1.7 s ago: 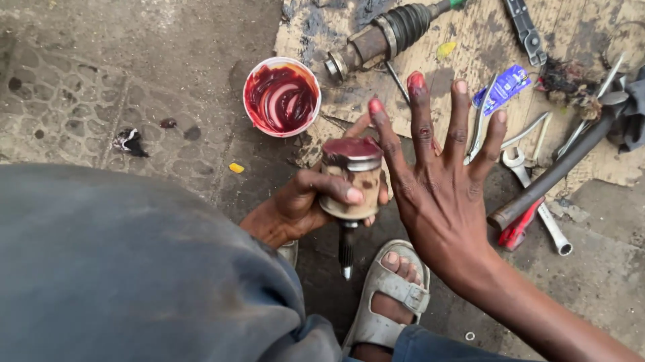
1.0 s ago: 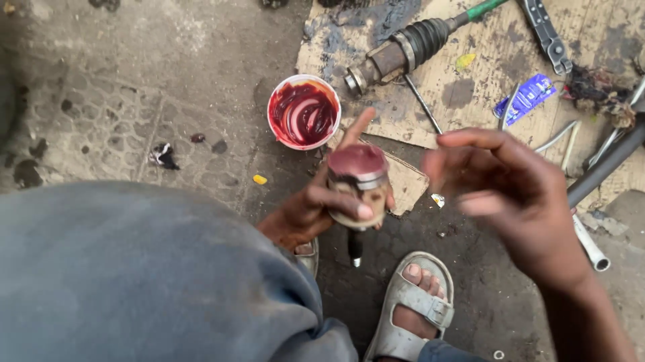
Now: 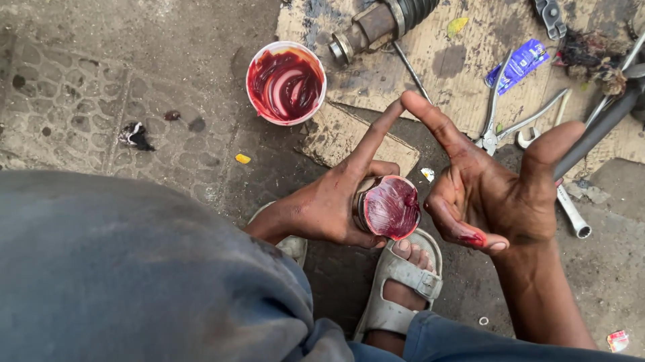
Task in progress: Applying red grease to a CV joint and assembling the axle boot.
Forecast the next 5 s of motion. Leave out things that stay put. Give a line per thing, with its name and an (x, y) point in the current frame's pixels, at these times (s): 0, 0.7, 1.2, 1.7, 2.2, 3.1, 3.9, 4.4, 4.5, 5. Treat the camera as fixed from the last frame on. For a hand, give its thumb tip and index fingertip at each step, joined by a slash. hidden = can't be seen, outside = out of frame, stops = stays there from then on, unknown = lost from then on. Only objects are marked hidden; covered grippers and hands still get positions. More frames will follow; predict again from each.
metal CV joint housing: (388, 208) (379, 199) (377, 185) (370, 180) (356, 184) (356, 187) (381, 156) (373, 147) (374, 148) (381, 153)
left hand: (390, 247)/(392, 105) (388, 247)/(368, 97) (395, 232)/(360, 86) (381, 216)/(350, 80) (367, 230)/(368, 93) (360, 235)/(374, 99) (401, 166)/(360, 80) (395, 157)/(348, 73) (394, 158)/(347, 73) (395, 175)/(367, 73)
right hand: (586, 132)/(420, 116) (526, 198)/(427, 118) (471, 269)/(394, 154) (478, 239)/(433, 185) (404, 262)/(390, 156) (369, 267)/(374, 148) (400, 227)/(366, 143) (357, 239)/(382, 151) (375, 245)/(385, 163) (418, 205)/(398, 115)

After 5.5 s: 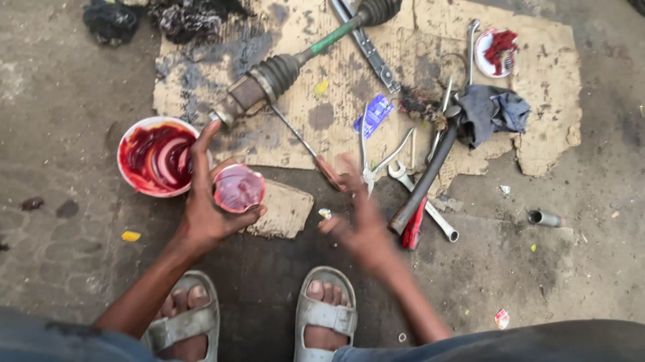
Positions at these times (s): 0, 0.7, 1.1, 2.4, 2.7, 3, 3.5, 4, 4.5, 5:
metal CV joint housing: (238, 189) (213, 195) (236, 212) (137, 209) (144, 197) (164, 196) (187, 187) (173, 191) (279, 156) (339, 127)
small metal coil spring: hidden hidden hidden hidden (519, 47) (529, 43) (532, 85) (591, 87) outside (370, 119)
left hand: (266, 212)/(212, 125) (246, 215)/(185, 143) (257, 228)/(218, 157) (128, 190)/(139, 161) (127, 183)/(135, 138) (153, 173)/(163, 143) (215, 194)/(193, 128) (209, 205)/(178, 127) (303, 191)/(294, 101) (353, 153)/(353, 73)
right hand: (317, 226)/(345, 160) (424, 122)/(428, 118) (428, 134)/(445, 103) (502, 62)/(506, 43) (519, 54)/(523, 51) (534, 50)/(538, 43) (539, 84)/(527, 78) (586, 98)/(598, 96) outside (381, 125)/(381, 109)

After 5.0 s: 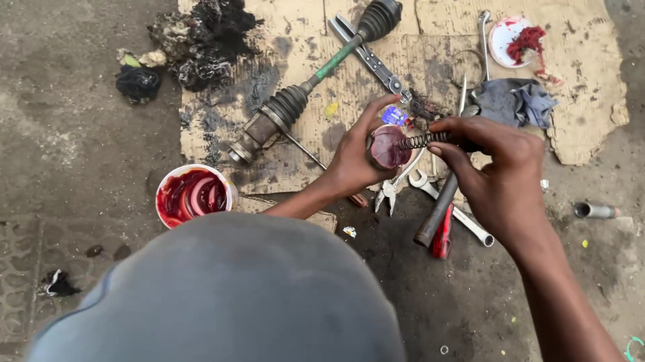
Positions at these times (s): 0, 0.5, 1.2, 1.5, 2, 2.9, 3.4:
metal CV joint housing: (388, 147) (389, 143) (386, 144) (385, 146) (385, 144) (428, 150) (457, 234)
small metal coil spring: (423, 140) (406, 133) (397, 136) (397, 139) (397, 138) (434, 141) (496, 224)
left hand: (404, 170)/(399, 95) (401, 167)/(393, 91) (400, 166)/(380, 87) (403, 162)/(377, 88) (399, 165)/(377, 84) (460, 182)/(434, 73) (354, 36)/(355, 12)
right hand: (435, 145)/(434, 130) (411, 133)/(410, 123) (399, 137)/(397, 131) (403, 140)/(397, 128) (401, 143)/(398, 129) (414, 201)/(441, 137) (418, 239)/(432, 213)

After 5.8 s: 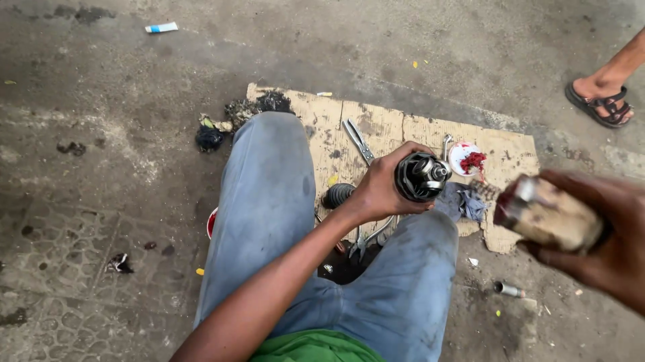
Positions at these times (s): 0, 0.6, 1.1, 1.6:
metal CV joint housing: (549, 214) (512, 169) (510, 164) (489, 163)
small metal coil spring: (485, 189) (459, 172) (466, 168) hidden
green axle shaft with black rubber boots: (393, 185) (365, 186) (356, 186) (348, 185)
right hand: (525, 239)/(530, 174) (540, 204)/(499, 136) (536, 181)/(494, 135) (516, 183)/(475, 137)

